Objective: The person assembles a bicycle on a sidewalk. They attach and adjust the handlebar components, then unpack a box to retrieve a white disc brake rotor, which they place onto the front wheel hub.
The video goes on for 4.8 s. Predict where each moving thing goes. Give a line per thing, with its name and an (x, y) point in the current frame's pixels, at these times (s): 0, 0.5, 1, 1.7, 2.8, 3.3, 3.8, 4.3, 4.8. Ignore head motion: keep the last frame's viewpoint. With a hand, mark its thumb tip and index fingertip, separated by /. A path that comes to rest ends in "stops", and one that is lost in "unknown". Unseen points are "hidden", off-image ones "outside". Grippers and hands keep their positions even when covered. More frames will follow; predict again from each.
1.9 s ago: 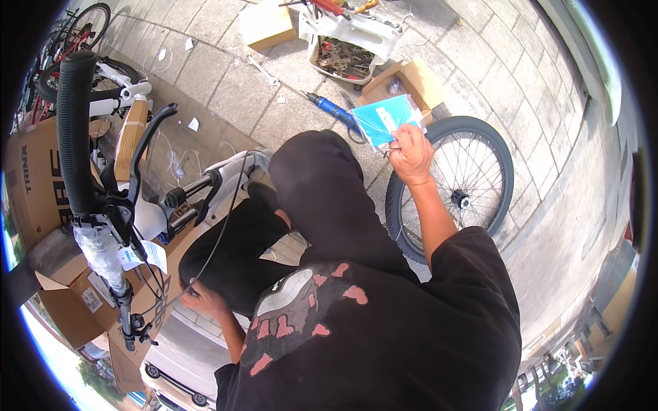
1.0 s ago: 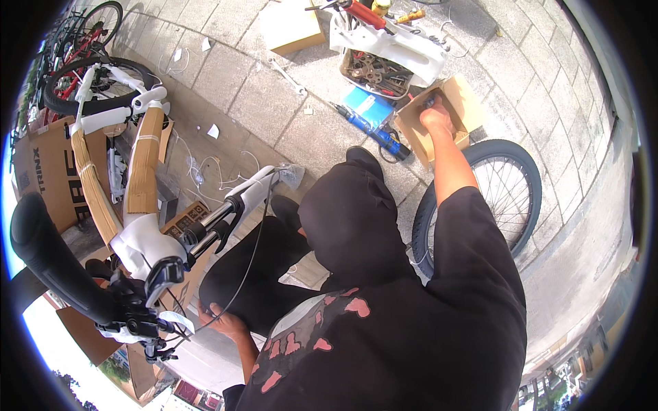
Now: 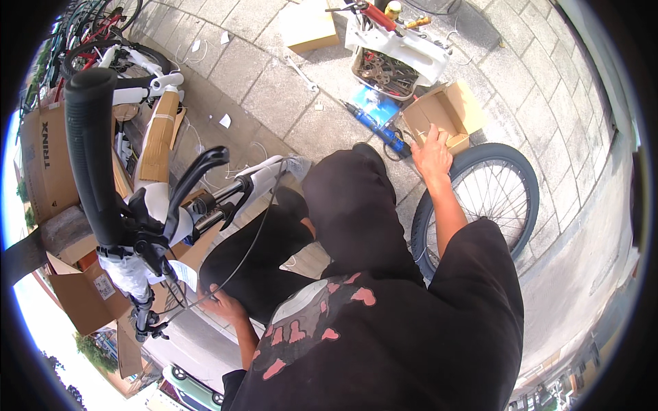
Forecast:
small open cardboard box: (442, 119) (486, 104) hidden hidden hidden hidden hidden hidden hidden
small taped cardboard parts box: (309, 27) (309, 27) (309, 27) (309, 27) (309, 27) (313, 19) (311, 23) (314, 36) (316, 68)
left hand: (212, 282)/(199, 281) (228, 266)/(210, 266) (231, 262)/(217, 261) (231, 270)/(219, 269) (228, 275)/(214, 268) (217, 289)/(206, 283) (213, 297)/(201, 290) (213, 296)/(200, 290) (216, 293)/(205, 288)
right hand: (415, 143)/(433, 128) (498, 103)/(503, 101) unknown

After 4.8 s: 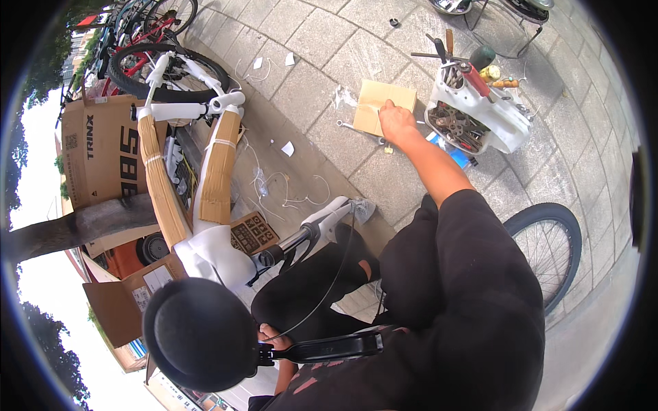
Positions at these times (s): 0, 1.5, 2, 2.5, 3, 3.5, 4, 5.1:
small taped cardboard parts box: (385, 109) (384, 162) (385, 162) (385, 162) (377, 161) stops
large black scissors: hidden (465, 187) (463, 208) (422, 181) (402, 145) (351, 154) (351, 160) (481, 202)
left hand: (264, 324)/(253, 317) (382, 178)/(367, 162) (435, 197)/(426, 178) (410, 181)/(417, 182) (390, 203)/(378, 177) (380, 206)/(381, 179) (380, 204)/(385, 177) (376, 190)/(372, 156)
right hand: (389, 122)/(387, 115) (461, 195)/(468, 184) (465, 215)/(462, 218) (426, 194)/(416, 184) (408, 155)/(411, 155) (366, 156)/(364, 155) (365, 162)/(363, 156) (481, 207)/(484, 208)

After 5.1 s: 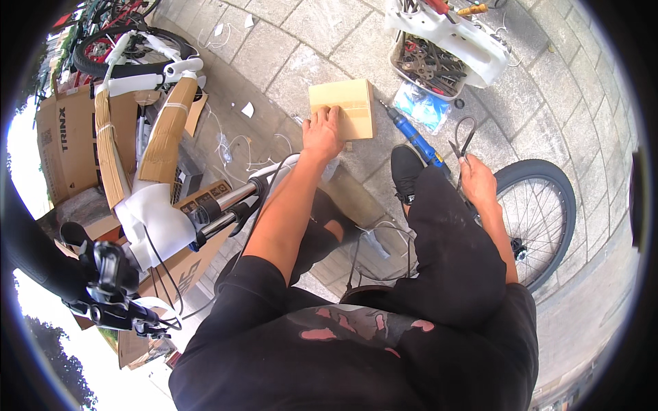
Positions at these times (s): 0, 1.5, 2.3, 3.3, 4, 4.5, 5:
small taped cardboard parts box: (342, 110) (347, 109) (358, 129) (359, 128) (360, 135) (358, 132) (345, 118)
large black scissors: (462, 154) (469, 147) (469, 141) stops
left hand: (342, 145)/(335, 108) (335, 132)/(339, 119) (363, 167)/(366, 160) (355, 155)/(332, 132) (353, 147)/(329, 122) (351, 148)/(321, 125) (303, 133)/(305, 136)
right hand: (462, 160)/(465, 162) (468, 144)/(471, 146) (366, 108)/(367, 103) (362, 126)/(359, 95) (341, 113)/(340, 98) (362, 98)/(371, 97) (362, 55)/(368, 61)

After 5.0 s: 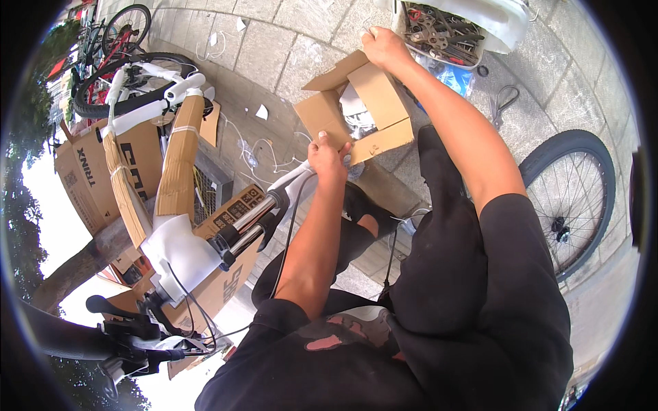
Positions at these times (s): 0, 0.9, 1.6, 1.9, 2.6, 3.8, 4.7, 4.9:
small taped cardboard parts box: (360, 108) (365, 98) (357, 100) (357, 97) (357, 129) stops
silver-white disc brake rotors: hidden hidden hidden hidden (369, 145) (406, 238) (535, 343) (509, 388)
thin metal hex key: hidden hidden hidden hidden hidden (439, 235) (545, 368) (514, 405)
left hand: (320, 131)/(324, 132) (333, 136)/(328, 123) (332, 106)/(329, 102) (349, 122)/(347, 109) (335, 153)/(339, 147) (422, 303)/(419, 300) (411, 336)/(433, 299) (420, 377)/(461, 330)
right hand: (361, 36)/(371, 42) (416, 77)/(420, 87) (438, 95)/(440, 112) (466, 137)/(462, 150) (538, 193)/(527, 191) (422, 239)/(445, 237) (552, 379)/(555, 359) outside/(523, 399)

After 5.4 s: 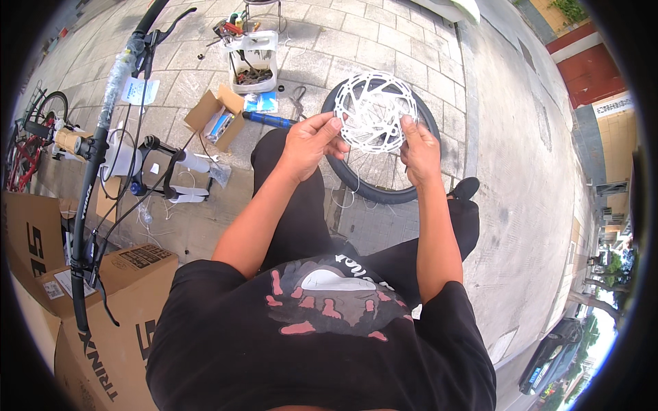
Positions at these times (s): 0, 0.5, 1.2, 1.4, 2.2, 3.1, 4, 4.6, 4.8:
silver-white disc brake rotors: (375, 112) (406, 125) (440, 137) (440, 138) (426, 143) (436, 143) (425, 144) (413, 145) (415, 143)
thin metal hex key: (415, 130) (428, 162) (460, 169) (469, 171) (415, 197) (433, 189) (439, 180) (443, 175) (445, 175)
left hand: (339, 120)/(346, 118) (373, 118)/(376, 121) (413, 116)/(413, 124) (413, 115)/(415, 123) (421, 129)/(419, 126) (408, 122)/(408, 122) (406, 120)/(404, 127) (396, 118)/(394, 121) (398, 116)/(395, 119)
right hand: (405, 118)/(397, 127) (438, 145)/(421, 147) (457, 160)/(450, 161) (459, 161)/(451, 163) (431, 168)/(424, 171) (454, 168)/(443, 164) (449, 168)/(443, 167) (430, 172)/(426, 172) (432, 168)/(428, 170)

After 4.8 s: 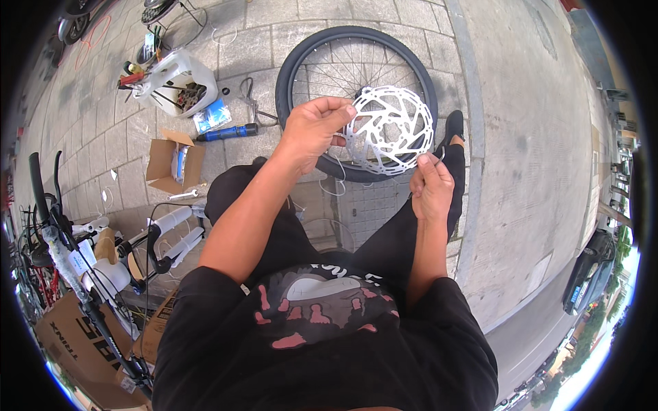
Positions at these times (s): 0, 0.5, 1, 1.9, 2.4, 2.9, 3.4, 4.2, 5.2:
silver-white disc brake rotors: (390, 130) (396, 134) (371, 157) (373, 152) (393, 156) (395, 153) (419, 150) (406, 149) (396, 157)
thin metal hex key: (440, 158) (458, 175) (401, 234) (413, 239) (439, 247) (444, 248) (463, 205) (447, 194) (476, 193)
left hand: (353, 108)/(353, 108) (351, 109)/(347, 106) (338, 104)/(336, 96) (341, 117)/(338, 99) (356, 112)/(353, 104) (362, 115)/(359, 108) (373, 130)/(377, 128) (366, 124)/(367, 133) (341, 137)/(342, 132)
right hand: (421, 154)/(417, 154) (433, 167)/(438, 161) (398, 213)/(396, 203) (395, 204)/(404, 198) (415, 204)/(421, 196) (421, 204)/(426, 197) (469, 177)/(464, 170) (454, 166)/(448, 165) (444, 183)/(445, 169)

